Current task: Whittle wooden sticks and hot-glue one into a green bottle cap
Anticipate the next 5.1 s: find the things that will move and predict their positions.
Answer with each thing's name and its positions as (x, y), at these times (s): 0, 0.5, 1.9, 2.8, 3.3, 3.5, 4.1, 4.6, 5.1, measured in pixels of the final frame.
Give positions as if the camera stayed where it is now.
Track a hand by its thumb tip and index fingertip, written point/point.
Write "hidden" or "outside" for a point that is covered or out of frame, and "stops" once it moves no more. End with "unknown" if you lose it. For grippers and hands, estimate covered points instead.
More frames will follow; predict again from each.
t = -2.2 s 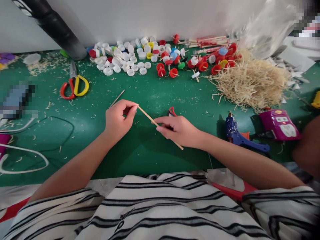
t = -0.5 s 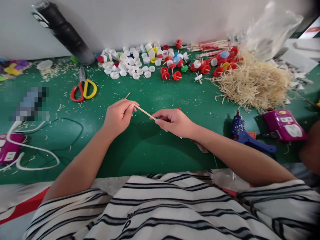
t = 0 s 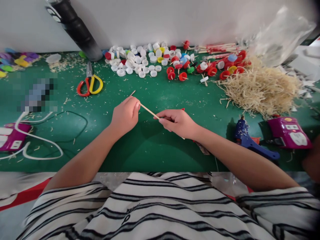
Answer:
left hand: (137, 103)/(138, 110) (137, 104)/(137, 111) (137, 102)/(142, 99) (134, 102)/(139, 107) (133, 102)/(137, 107) (136, 103)/(140, 106) (135, 102)/(139, 104) (135, 106)/(137, 107) (136, 106)/(137, 108)

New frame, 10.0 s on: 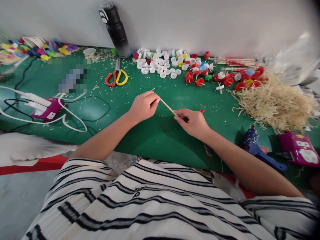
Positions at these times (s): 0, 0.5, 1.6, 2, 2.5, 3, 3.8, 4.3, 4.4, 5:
long wooden stick: (177, 116) (177, 116) (176, 116) (177, 115) (176, 115) (173, 109) (175, 107) (175, 107) (174, 107) (170, 99)
left hand: (157, 100)/(159, 103) (157, 100)/(159, 103) (156, 101)/(159, 102) (158, 98)/(161, 102) (160, 96)/(160, 101) (155, 88)/(158, 92) (158, 89)/(157, 91) (154, 91)/(154, 94) (154, 90)/(155, 92) (148, 82)/(147, 87)
right hand: (175, 117)/(171, 114) (176, 117)/(171, 113) (175, 117)/(171, 114) (176, 116)/(172, 113) (176, 117)/(172, 113) (177, 116)/(174, 109) (178, 113)/(177, 111) (177, 113)/(176, 111) (178, 114)/(175, 110) (181, 116)/(180, 102)

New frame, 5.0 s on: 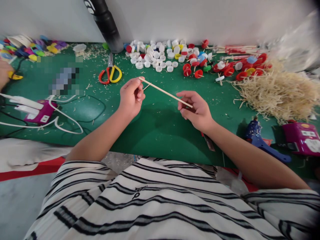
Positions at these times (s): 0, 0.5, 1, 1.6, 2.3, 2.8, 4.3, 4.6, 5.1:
long wooden stick: (166, 93) (167, 93) (166, 94) (187, 102) (176, 79) (183, 80) (184, 83) (186, 84) (187, 83)
red and black utility knife: (205, 135) (205, 135) (205, 135) (205, 135) (204, 129) (194, 111) (198, 119) (201, 122) (198, 105)
left hand: (142, 77)/(142, 82) (142, 75)/(143, 83) (143, 77)/(144, 79) (175, 119)/(178, 112) (174, 21)/(177, 69) (190, 51)/(183, 54) (202, 49)/(192, 60) (205, 47)/(197, 63) (204, 43)/(197, 63)
right hand: (180, 111)/(177, 96) (179, 103)/(175, 97) (179, 105)/(173, 98) (189, 97)/(187, 90) (208, 118)/(189, 117) (202, 113)/(193, 106) (206, 125)/(197, 114) (211, 128)/(200, 117) (207, 111)/(196, 101)

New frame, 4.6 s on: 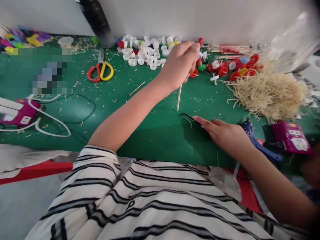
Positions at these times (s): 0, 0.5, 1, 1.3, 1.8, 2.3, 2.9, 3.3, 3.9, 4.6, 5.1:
red and black utility knife: (196, 121) (193, 105) (191, 113) (191, 119) (192, 118) (188, 115) (192, 110) (192, 116) (193, 113) (192, 119) (208, 117)
left hand: (201, 45)/(193, 62) (200, 40)/(192, 61) (198, 42)/(190, 60) (196, 46)/(186, 59) (199, 46)/(196, 54) (198, 57)/(193, 54) (195, 59)/(192, 55) (191, 61)/(188, 54) (193, 58)/(189, 52) (188, 58)/(184, 53) (191, 59)/(186, 53)
right hand: (206, 128)/(195, 117) (202, 111)/(191, 100) (198, 119)/(191, 107) (200, 125)/(191, 114) (203, 123)/(191, 114) (198, 118)/(185, 110) (199, 115)/(190, 104) (199, 121)/(191, 110) (200, 119)/(192, 109) (198, 123)/(190, 113) (214, 122)/(206, 110)

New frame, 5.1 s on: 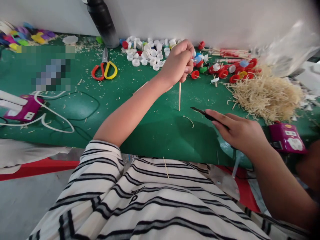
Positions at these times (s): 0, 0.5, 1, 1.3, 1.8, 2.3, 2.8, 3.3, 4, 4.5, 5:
long wooden stick: (180, 83) (181, 84) (181, 84) (181, 84) (174, 85) (172, 86) (173, 87) (173, 86) (174, 87) (171, 86) (172, 87)
red and black utility knife: (209, 117) (167, 170) (170, 163) (195, 119) (188, 106) (184, 107) (186, 114) (185, 110) (185, 110) (183, 117) (184, 111)
left hand: (194, 61)/(190, 55) (186, 54)/(187, 49) (192, 55)/(191, 51) (192, 59)/(190, 54) (188, 64)/(186, 56) (191, 65)/(183, 60) (193, 61)/(182, 61) (178, 57)/(179, 55) (187, 55)/(180, 57) (187, 62)/(178, 59) (190, 55)/(186, 58)
right hand: (215, 122)/(207, 110) (176, 174)/(159, 172) (173, 169)/(172, 170) (194, 123)/(193, 117) (193, 109)/(184, 100) (189, 111)/(180, 101) (190, 116)/(181, 109) (190, 116)/(181, 105) (190, 114)/(182, 106) (188, 120)/(179, 112) (189, 114)/(181, 106)

